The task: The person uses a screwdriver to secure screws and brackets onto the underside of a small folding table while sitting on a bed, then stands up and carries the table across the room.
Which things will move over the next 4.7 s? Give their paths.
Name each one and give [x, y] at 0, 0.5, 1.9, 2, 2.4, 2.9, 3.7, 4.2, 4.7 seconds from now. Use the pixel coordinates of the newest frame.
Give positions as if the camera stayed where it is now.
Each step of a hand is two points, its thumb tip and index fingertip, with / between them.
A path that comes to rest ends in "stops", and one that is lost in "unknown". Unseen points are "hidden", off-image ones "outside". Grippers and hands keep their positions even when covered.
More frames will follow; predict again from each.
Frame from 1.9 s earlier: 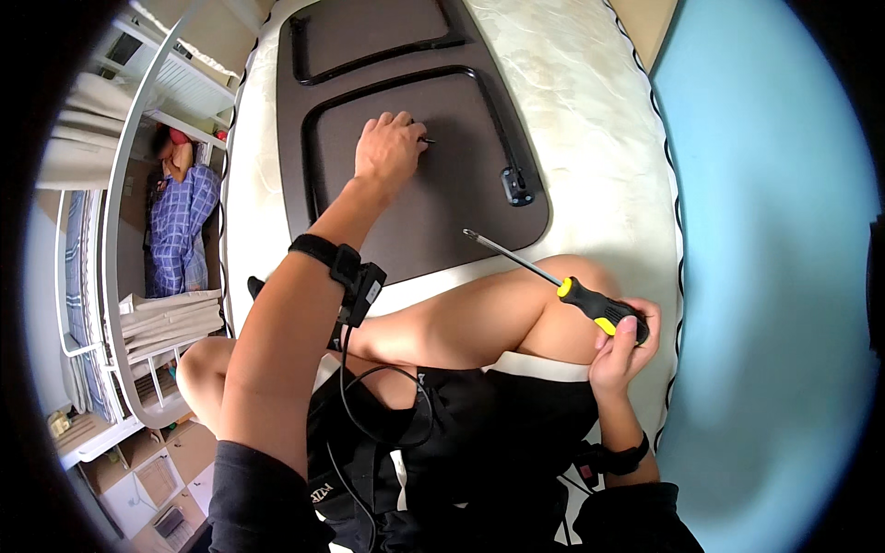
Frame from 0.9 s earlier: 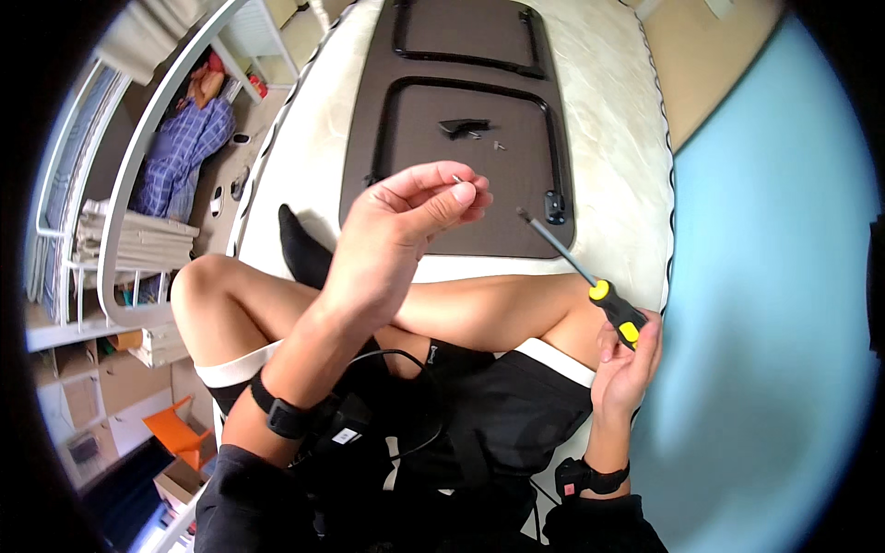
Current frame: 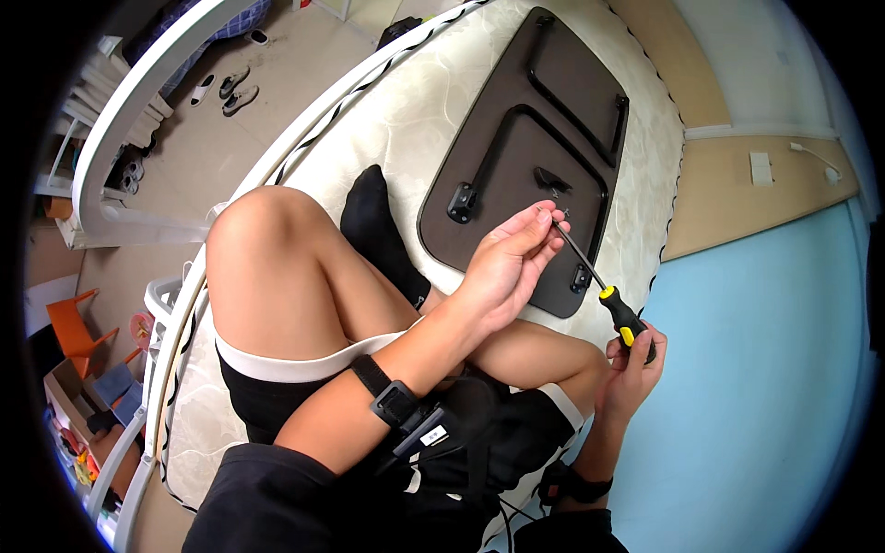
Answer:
black and yellow screwdriver: [611, 297] [610, 261] [534, 173] [532, 173] [533, 170] [515, 154] [513, 135] [531, 145] [523, 140]
small metal screw: [552, 220] [533, 196] [476, 187] [471, 188] [468, 188] hidden hidden hidden hidden
left hand: [541, 212]/[552, 206] [518, 187]/[532, 182] [490, 179]/[497, 176] [491, 179]/[499, 175] [486, 177]/[497, 175] [489, 169]/[504, 171] [520, 162]/[506, 119] [526, 168]/[523, 134] [524, 167]/[512, 144]
right hand: [646, 332]/[639, 324] [631, 303]/[653, 286] [572, 180]/[569, 154] [570, 179]/[566, 155] [559, 174]/[549, 144] [532, 135]/[552, 113] [516, 137]/[519, 102] [535, 146]/[553, 130] [534, 130]/[552, 123]

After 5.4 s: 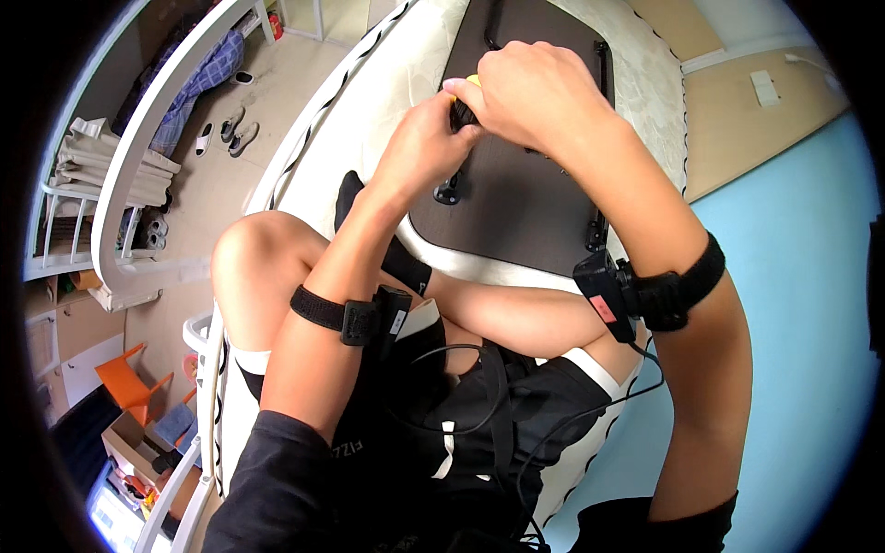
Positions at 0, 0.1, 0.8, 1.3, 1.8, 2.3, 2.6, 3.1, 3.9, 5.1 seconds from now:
black and yellow screwdriver: [466, 102] [466, 103] [474, 102] [469, 109] [468, 104] [482, 102] [472, 104] [466, 100] [478, 111] [486, 115]
right hand: [468, 89]/[500, 84] [461, 86]/[502, 88] [487, 99]/[499, 82] [477, 103]/[487, 80] [479, 87]/[507, 89] [481, 100]/[498, 82] [475, 86]/[502, 86] [466, 98]/[492, 86] [471, 99]/[505, 91] [483, 110]/[516, 115]

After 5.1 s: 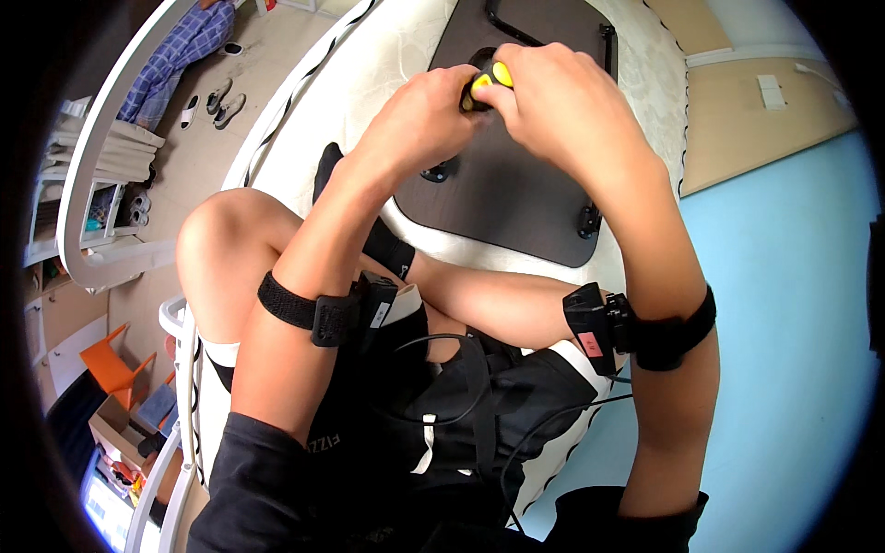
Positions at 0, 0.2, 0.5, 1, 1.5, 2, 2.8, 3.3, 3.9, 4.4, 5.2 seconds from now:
black and yellow screwdriver: [484, 87] [480, 81] [476, 84] [482, 81] [467, 86] [452, 35] [487, 53] [481, 40] [482, 30] [500, 55] [501, 148]
small metal screw: hidden hidden hidden hidden hidden hidden hidden [543, 157] [543, 148] [464, 161] hidden
left hand: [482, 114]/[470, 94] [484, 108]/[471, 90] [481, 111]/[473, 87] [477, 105]/[473, 80] [472, 102]/[463, 74] [465, 22]/outside [487, 21]/[478, 5] [474, 4]/outside outside [511, 89]/[495, 52] [477, 173]/[495, 127]
right hand: [481, 81]/[517, 89] [485, 71]/[514, 86] [474, 65]/[502, 74] [493, 84]/[487, 52] [451, 70]/[501, 72] [588, 175]/[590, 173] [535, 151]/[532, 144] [537, 163]/[537, 147] [536, 157]/[541, 138] [461, 168]/[465, 146] [434, 176]/[442, 166]

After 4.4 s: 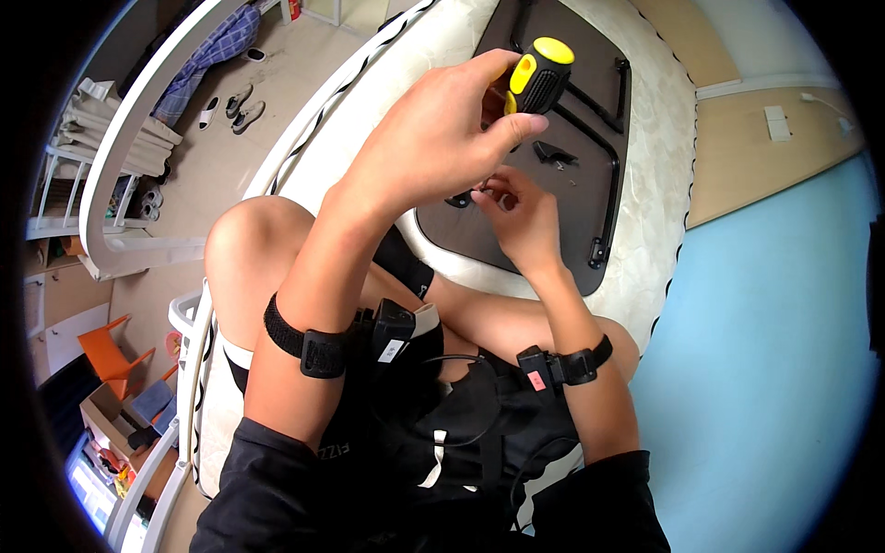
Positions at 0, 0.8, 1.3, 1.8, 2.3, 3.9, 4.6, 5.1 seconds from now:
black and yellow screwdriver: [530, 94] [523, 180] [516, 190] [516, 165] [522, 157] [509, 157] [506, 137] [510, 146]
left hand: [539, 128]/[525, 90] [499, 202]/[518, 160] [495, 209]/[516, 174] [499, 195]/[521, 157] [514, 189]/[525, 146] [504, 180]/[493, 155] [503, 172]/[489, 148] [495, 175]/[488, 151]
right hand: [482, 195]/[486, 175] [453, 201]/[462, 192] [448, 200]/[461, 179] [532, 184]/[534, 145] [536, 159]/[557, 143] [510, 152]/[537, 140] [505, 142]/[527, 132] [504, 152]/[542, 145]

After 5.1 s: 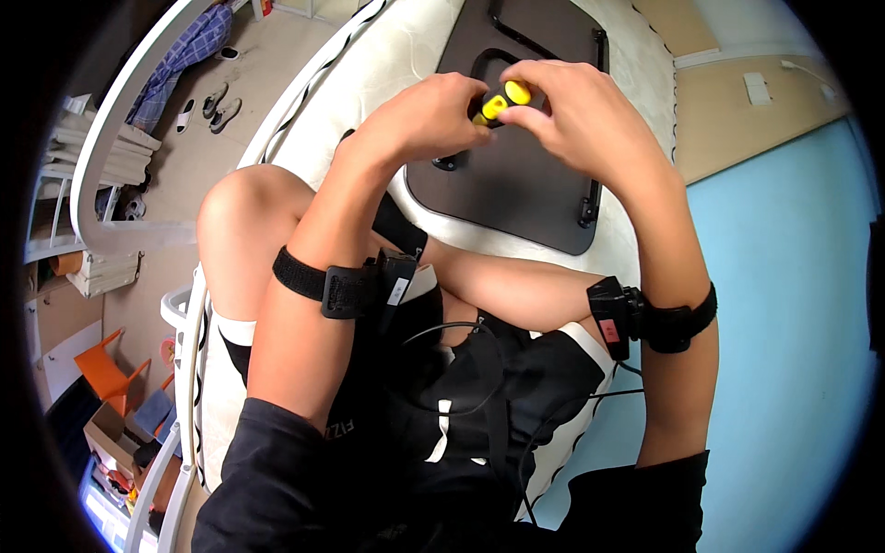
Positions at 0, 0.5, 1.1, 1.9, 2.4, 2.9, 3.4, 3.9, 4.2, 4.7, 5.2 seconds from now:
black and yellow screwdriver: [498, 105] [496, 108] [490, 110] [494, 110] [498, 112] [491, 113] [499, 121] [497, 117] [495, 105] [489, 114] [472, 114]
right hand: [494, 106]/[530, 101] [492, 92]/[531, 97] [494, 107]/[502, 85] [493, 105]/[522, 103] [497, 103]/[526, 107] [491, 109]/[519, 102] [499, 113]/[538, 120] [495, 100]/[528, 109] [494, 103]/[528, 111] [491, 98]/[525, 105] [479, 91]/[531, 129]

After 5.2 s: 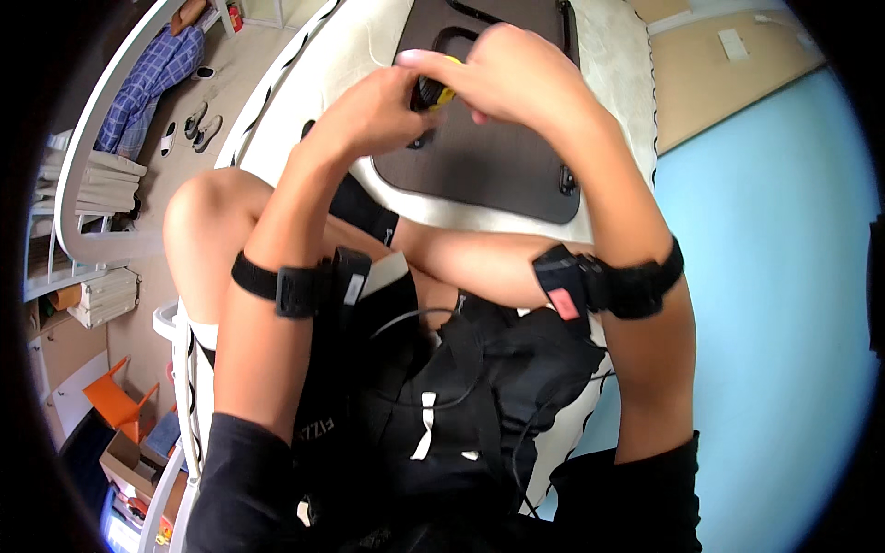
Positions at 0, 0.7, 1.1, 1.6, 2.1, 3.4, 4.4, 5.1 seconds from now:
black and yellow screwdriver: [433, 88] [401, 3] [409, 8] [427, 9] [444, 2] [446, 46] [464, 77] [476, 71]
small metal screw: hidden hidden hidden [534, 93] [553, 81] [445, 108] hidden hidden
left hand: [442, 114]/[430, 99] [438, 22]/[422, 11] [445, 24]/[428, 16] outside outside [471, 69]/[462, 51] [482, 105]/[468, 86] [475, 104]/[473, 79]
right hand: [433, 63]/[495, 97] [519, 110]/[522, 111] [527, 97]/[524, 98] [548, 86]/[530, 90] [571, 78]/[553, 77] [444, 112]/[444, 103] [441, 124]/[431, 111] [485, 75]/[496, 34]

